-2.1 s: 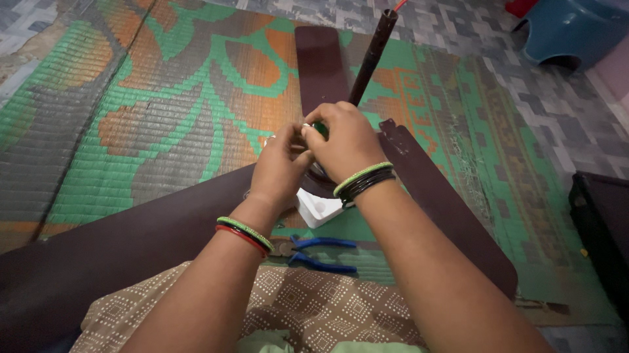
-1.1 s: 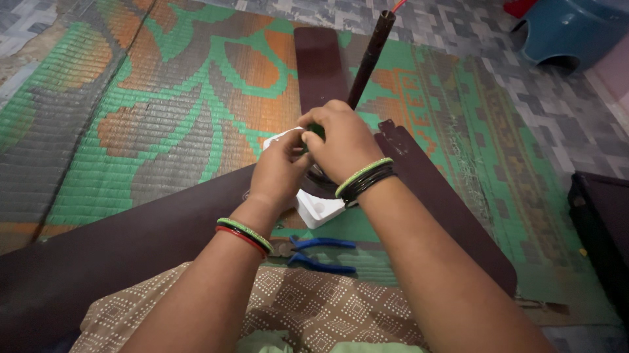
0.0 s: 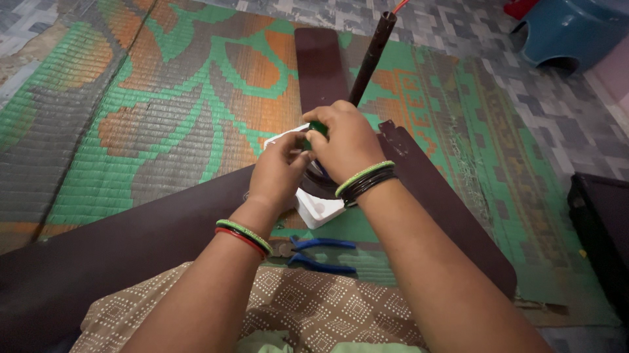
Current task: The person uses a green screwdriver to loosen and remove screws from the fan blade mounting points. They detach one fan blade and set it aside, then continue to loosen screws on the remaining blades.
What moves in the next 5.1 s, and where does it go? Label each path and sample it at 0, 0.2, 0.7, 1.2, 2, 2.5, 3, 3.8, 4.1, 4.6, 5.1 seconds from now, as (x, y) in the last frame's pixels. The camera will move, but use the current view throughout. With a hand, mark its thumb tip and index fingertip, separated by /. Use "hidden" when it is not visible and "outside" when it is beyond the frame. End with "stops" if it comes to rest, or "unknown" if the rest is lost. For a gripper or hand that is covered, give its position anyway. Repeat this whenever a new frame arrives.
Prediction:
left hand: (313, 155)/(308, 140) (312, 155)/(307, 141) (309, 155)/(305, 142) (311, 148)/(313, 128) (314, 141)/(300, 135) (310, 148)/(309, 132) (311, 149)/(308, 131) (310, 152)/(308, 132) (310, 149)/(303, 134) (309, 151)/(305, 133) (312, 155)/(303, 133)
right hand: (310, 133)/(309, 119) (314, 134)/(310, 118) (315, 139)/(305, 125) (319, 134)/(304, 122) (309, 136)/(313, 124) (320, 136)/(311, 121) (310, 130)/(321, 124) (320, 135)/(307, 129) (304, 135)/(317, 124) (320, 134)/(310, 120) (314, 135)/(303, 126)

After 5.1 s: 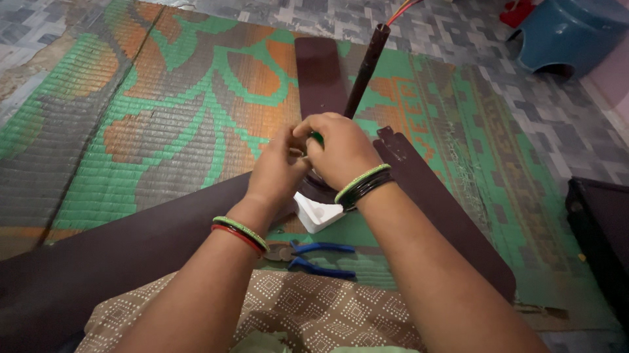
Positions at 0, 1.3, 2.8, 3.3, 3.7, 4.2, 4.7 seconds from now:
green-handled screwdriver: (311, 144) (306, 148) (309, 145) (312, 149) (312, 158) (325, 165) (335, 172)
left hand: (311, 160)/(302, 139) (308, 161)/(307, 134) (303, 164)/(303, 144) (306, 163)/(302, 150) (291, 178)/(285, 161) (278, 197)/(273, 182) (286, 191)/(277, 184)
right hand: (312, 141)/(302, 132) (316, 147)/(301, 140) (306, 143)/(304, 137) (302, 153)/(319, 142) (309, 155)/(318, 143) (331, 161)/(338, 149) (349, 172)/(354, 161)

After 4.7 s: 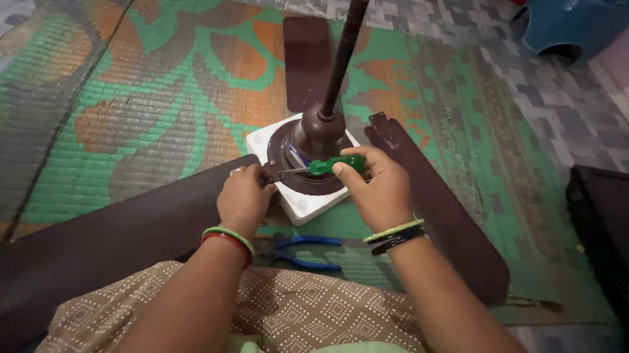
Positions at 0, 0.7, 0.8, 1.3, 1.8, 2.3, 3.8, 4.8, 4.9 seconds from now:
green-handled screwdriver: (322, 168) (306, 169) (306, 169) (322, 160) (329, 163) (330, 164) (354, 151) (320, 163) (319, 165)
small metal screw with washer: (270, 177) (257, 171) (255, 170) (245, 165) (241, 167) (247, 170) hidden (288, 164) (287, 164)
left hand: (274, 186)/(265, 178) (271, 188)/(268, 192) (271, 191)/(271, 199) (236, 164)/(256, 156) (210, 142)/(263, 135) (220, 145)/(275, 140) (272, 168)/(282, 145) (280, 161)/(282, 143) (279, 160)/(282, 145)
right hand: (337, 168)/(343, 156) (318, 174)/(324, 160) (319, 174)/(324, 161) (345, 165)/(349, 154) (350, 166)/(354, 156) (351, 167)/(355, 156) (331, 143)/(339, 139) (294, 168)/(294, 159) (293, 168)/(293, 156)

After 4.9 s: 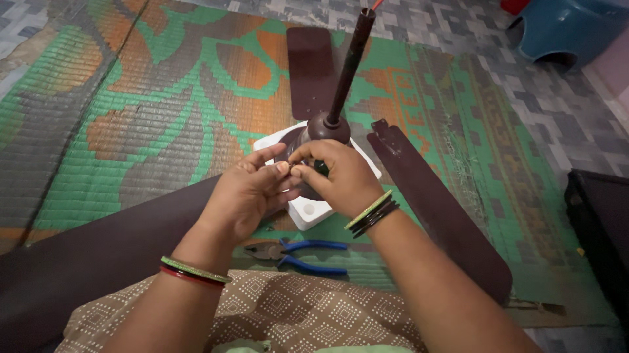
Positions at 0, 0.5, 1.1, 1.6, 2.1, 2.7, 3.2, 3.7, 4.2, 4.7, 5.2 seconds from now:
green-handled screwdriver: (320, 168) (335, 160) (320, 168) (353, 155) (366, 151) (361, 157) (361, 156) (331, 167) (335, 165) (316, 150) (306, 147)
small metal screw with washer: (290, 168) (267, 159) (280, 169) (275, 170) (264, 182) hidden hidden hidden hidden hidden hidden
left hand: (283, 164)/(285, 149) (260, 156)/(272, 144) (258, 151)/(294, 146) (257, 154)/(294, 144) (255, 174)/(279, 159) (272, 206)/(281, 200) (272, 226)/(283, 222) (271, 226)/(279, 224) (283, 212)/(281, 211) (272, 206)/(268, 182) (270, 205)/(263, 174)
right hand: (296, 171)/(296, 160) (306, 157)/(308, 144) (299, 168)/(291, 146) (331, 146)/(331, 136) (356, 154)/(348, 136) (360, 161)/(353, 138) (360, 163)/(353, 140) (339, 160)/(338, 142) (327, 164)/(330, 128) (313, 146)/(321, 124) (303, 144)/(311, 128)

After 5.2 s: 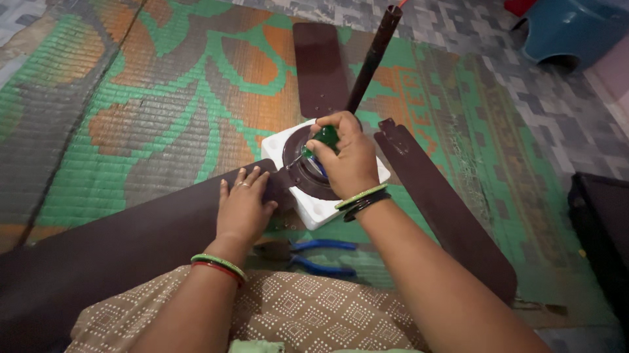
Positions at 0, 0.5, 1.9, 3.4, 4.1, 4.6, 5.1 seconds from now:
green-handled screwdriver: (313, 147) (311, 146) (301, 144) (297, 138) (298, 143) (300, 138) (299, 134)
left hand: (273, 204)/(266, 173) (271, 206)/(265, 173) (284, 178)/(281, 148) (300, 145)/(293, 132) (297, 148)/(296, 133) (298, 145)/(295, 130) (297, 146)/(299, 124)
right hand: (311, 144)/(319, 127) (307, 140)/(315, 124) (299, 131)/(314, 118) (296, 125)/(305, 121) (302, 139)/(296, 127) (295, 125)/(307, 119) (302, 131)/(297, 123)

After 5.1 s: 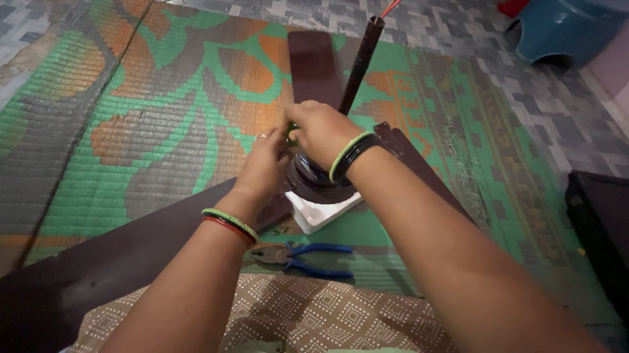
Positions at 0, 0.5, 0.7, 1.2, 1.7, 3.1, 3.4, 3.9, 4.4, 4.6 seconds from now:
right hand: (294, 133)/(289, 125) (281, 134)/(302, 115) (284, 128)/(294, 111) (295, 129)/(293, 119) (284, 124)/(300, 111) (283, 121)/(299, 106) (291, 130)/(291, 118) (288, 116)/(304, 107) (292, 125)/(286, 116) (297, 130)/(287, 120)

